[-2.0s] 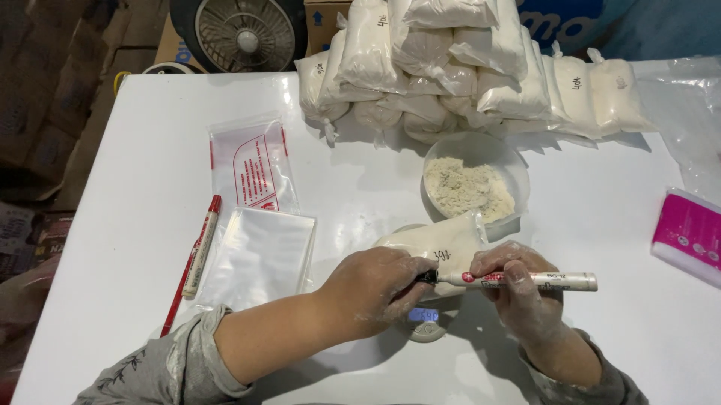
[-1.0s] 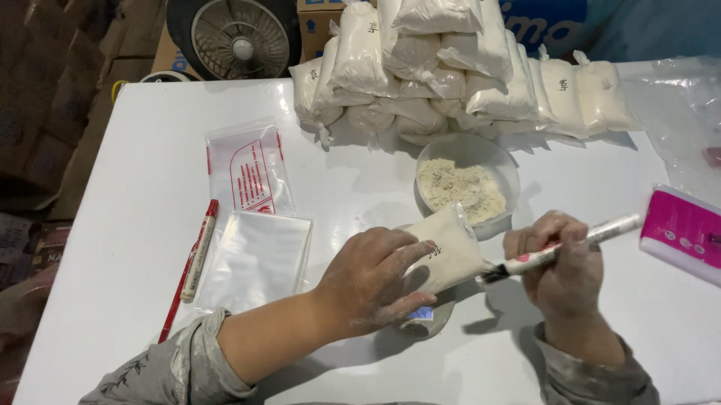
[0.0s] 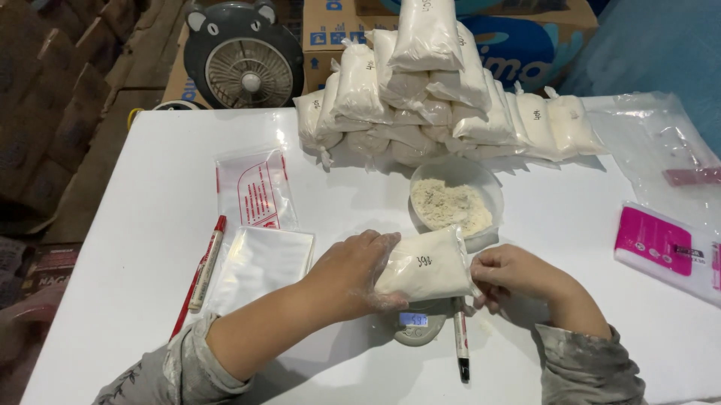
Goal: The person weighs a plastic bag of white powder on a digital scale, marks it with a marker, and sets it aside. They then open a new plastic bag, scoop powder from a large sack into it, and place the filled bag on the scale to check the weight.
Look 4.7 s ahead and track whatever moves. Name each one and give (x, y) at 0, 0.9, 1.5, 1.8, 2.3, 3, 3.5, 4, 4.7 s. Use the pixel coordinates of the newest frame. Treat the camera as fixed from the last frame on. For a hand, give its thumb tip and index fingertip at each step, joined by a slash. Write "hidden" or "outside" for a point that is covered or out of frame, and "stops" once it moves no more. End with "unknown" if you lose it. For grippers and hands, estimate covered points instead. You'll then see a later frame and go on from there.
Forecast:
filled bag of white powder: (424, 268) (461, 263) (564, 112) (553, 118) (546, 110) stops
clear plastic bag: (261, 268) (261, 268) hidden hidden hidden (257, 271) (261, 268) (263, 270) (288, 250)
left hand: (406, 302)/(395, 238) (418, 273)/(447, 210) (550, 99)/(540, 88) (590, 98)/(544, 106) (580, 189)/(560, 153) (279, 317)/(291, 314) (314, 273)/(301, 294) (313, 275)/(318, 253) (342, 300)/(324, 246)
right hand: (467, 274)/(475, 289) (512, 273)/(480, 247) (587, 129)/(581, 120) (565, 136)/(563, 141) (572, 162)/(588, 147) (337, 308)/(323, 285) (338, 310)/(329, 282) (329, 279)/(331, 247) (333, 246)/(329, 248)

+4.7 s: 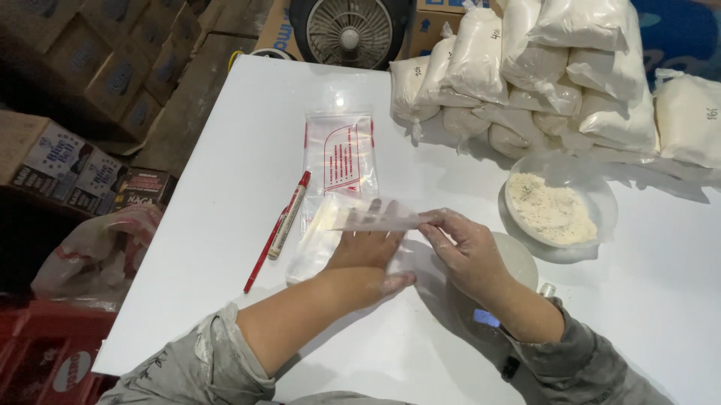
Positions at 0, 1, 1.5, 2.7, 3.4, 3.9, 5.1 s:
clear plastic bag: (377, 222) (546, 264) (459, 236) (466, 239) (470, 236) (453, 228) (471, 250)
left hand: (420, 282)/(405, 223) (514, 281)/(516, 298) (450, 219)/(454, 219) (468, 233)/(458, 253) (476, 245)/(461, 263) (494, 287)/(468, 294) (489, 279)/(484, 294)
right hand: (423, 226)/(416, 227) (605, 227)/(601, 223) (446, 313)/(445, 251) (494, 279)/(496, 275) (499, 273)/(492, 272) (494, 265)/(497, 263) (496, 272)/(502, 260)

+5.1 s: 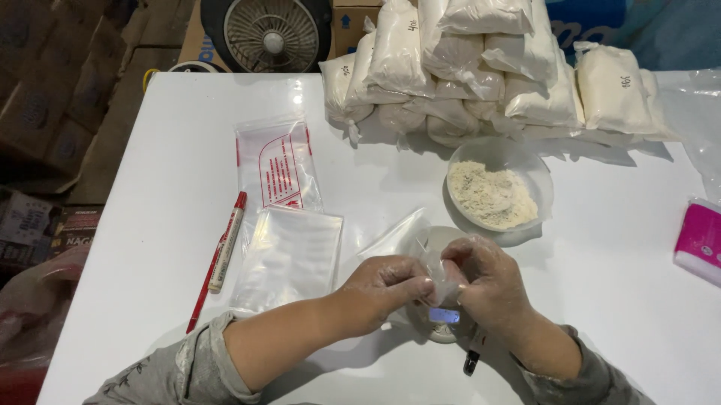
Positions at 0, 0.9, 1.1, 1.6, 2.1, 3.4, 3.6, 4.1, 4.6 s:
clear plastic bag: (411, 256) (426, 236) (432, 243) (431, 249) (440, 263) (431, 254) (429, 246) (431, 248) (430, 253)
left hand: (430, 285)/(428, 300) (409, 242)/(395, 249) (421, 257)/(413, 259) (414, 250)/(416, 249) (430, 287)/(413, 251) (426, 291)/(423, 286) (422, 277)/(419, 270) (404, 273)/(414, 256) (409, 282)/(417, 250)
right hand: (442, 272)/(446, 260) (456, 264)/(458, 242) (442, 266)/(448, 244) (459, 253)/(463, 240) (479, 251)/(468, 244) (432, 280)/(434, 254) (450, 273)/(436, 252) (468, 269)/(451, 249) (458, 273)/(451, 250)

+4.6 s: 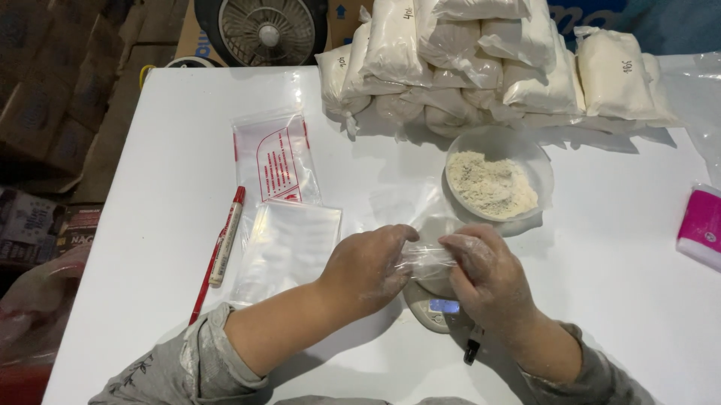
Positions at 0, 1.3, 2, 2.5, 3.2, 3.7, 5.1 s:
clear plastic bag: (426, 242) (417, 225) (422, 219) (431, 214) (429, 215) (430, 226) (429, 236)
left hand: (406, 272)/(413, 239) (401, 269)/(427, 244) (423, 286)/(436, 248) (417, 252)/(409, 203) (387, 207)/(395, 196) (403, 233)/(417, 212) (405, 253)/(407, 245)
right hand: (454, 261)/(447, 238) (392, 301)/(403, 247) (389, 322)/(419, 273) (438, 266)/(444, 214) (546, 249)/(448, 249) (541, 274)/(451, 206) (454, 253)/(455, 235)

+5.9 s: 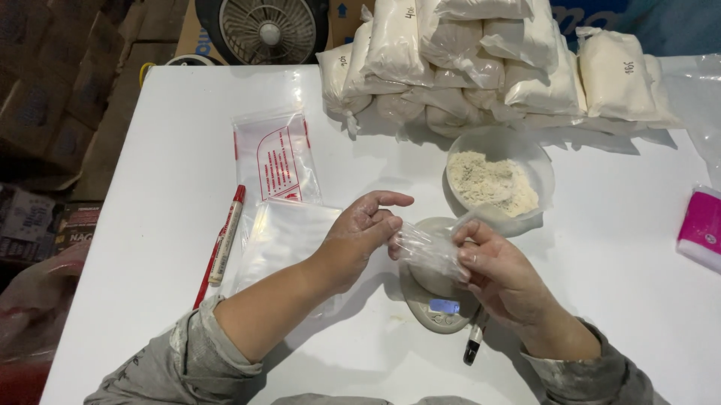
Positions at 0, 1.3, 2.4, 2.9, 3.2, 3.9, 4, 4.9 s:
clear plastic bag: (437, 245) (434, 252) (430, 264) (431, 248) (423, 259) (419, 246) (417, 247) (431, 252)
left hand: (398, 221)/(408, 202) (421, 262)/(419, 239) (407, 268)/(414, 249) (404, 273)/(418, 239) (414, 259)/(395, 265) (424, 291)/(425, 294) (420, 286)/(422, 293) (402, 230)/(400, 239)
right hand: (459, 256)/(456, 239) (437, 262)/(453, 240) (451, 276)/(450, 263) (471, 255)/(471, 239) (429, 285)/(429, 279) (407, 294)/(414, 236) (413, 288)/(414, 236) (418, 314)/(421, 302)

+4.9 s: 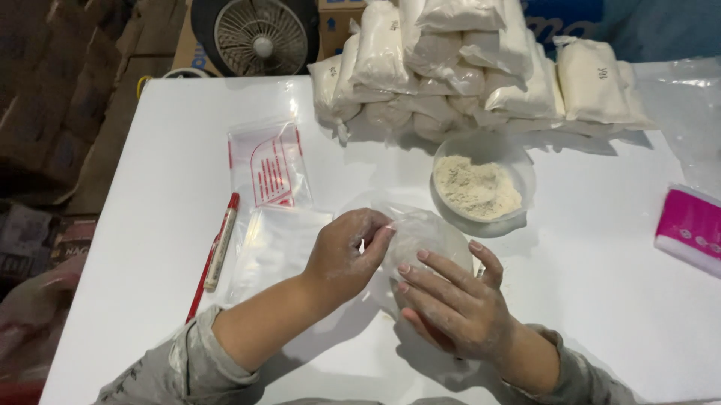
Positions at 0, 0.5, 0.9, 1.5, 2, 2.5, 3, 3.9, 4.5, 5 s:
clear plastic bag: (415, 247) (494, 277) (689, 351) outside outside outside outside outside outside outside
left hand: (388, 228)/(386, 237) (481, 269)/(474, 275) (692, 344)/(675, 334) outside outside outside outside outside outside outside
right hand: (403, 305)/(406, 294) (517, 269)/(534, 258) outside outside outside outside outside outside outside outside

